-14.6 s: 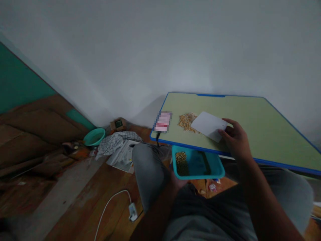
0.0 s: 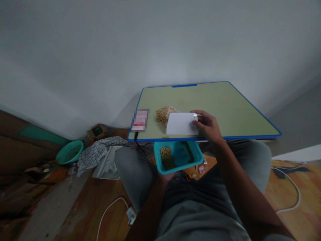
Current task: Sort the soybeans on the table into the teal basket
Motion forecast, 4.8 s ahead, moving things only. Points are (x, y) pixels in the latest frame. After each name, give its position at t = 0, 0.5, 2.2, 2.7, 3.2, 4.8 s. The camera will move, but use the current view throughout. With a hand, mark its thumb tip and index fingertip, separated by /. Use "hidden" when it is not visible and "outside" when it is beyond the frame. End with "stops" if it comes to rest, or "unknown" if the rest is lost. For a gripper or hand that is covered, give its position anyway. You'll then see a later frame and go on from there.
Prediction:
white plastic scraper: (182, 124) (181, 126) (182, 122) (183, 117) (181, 119) (177, 124)
left hand: (164, 151)/(175, 150) (162, 154)/(168, 149) stops

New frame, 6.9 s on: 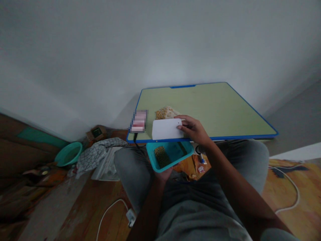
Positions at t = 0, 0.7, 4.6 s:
white plastic scraper: (168, 129) (170, 127) (171, 105)
teal rectangular basket: (169, 154) (170, 154) (175, 157)
right hand: (176, 128)/(174, 120) (178, 127)/(177, 118) (176, 102)/(176, 95)

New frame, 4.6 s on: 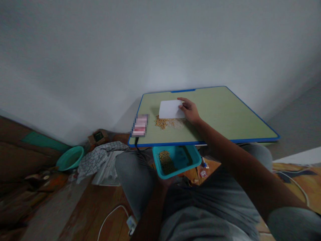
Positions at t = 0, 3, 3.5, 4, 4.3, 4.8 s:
white plastic scraper: (172, 109) (173, 119) (192, 120) (192, 131) (201, 122) (190, 134)
right hand: (177, 106)/(177, 100) (180, 115)/(179, 109) (202, 118)/(204, 112) (199, 127)/(200, 121) (210, 122)/(214, 116) (197, 129)/(199, 123)

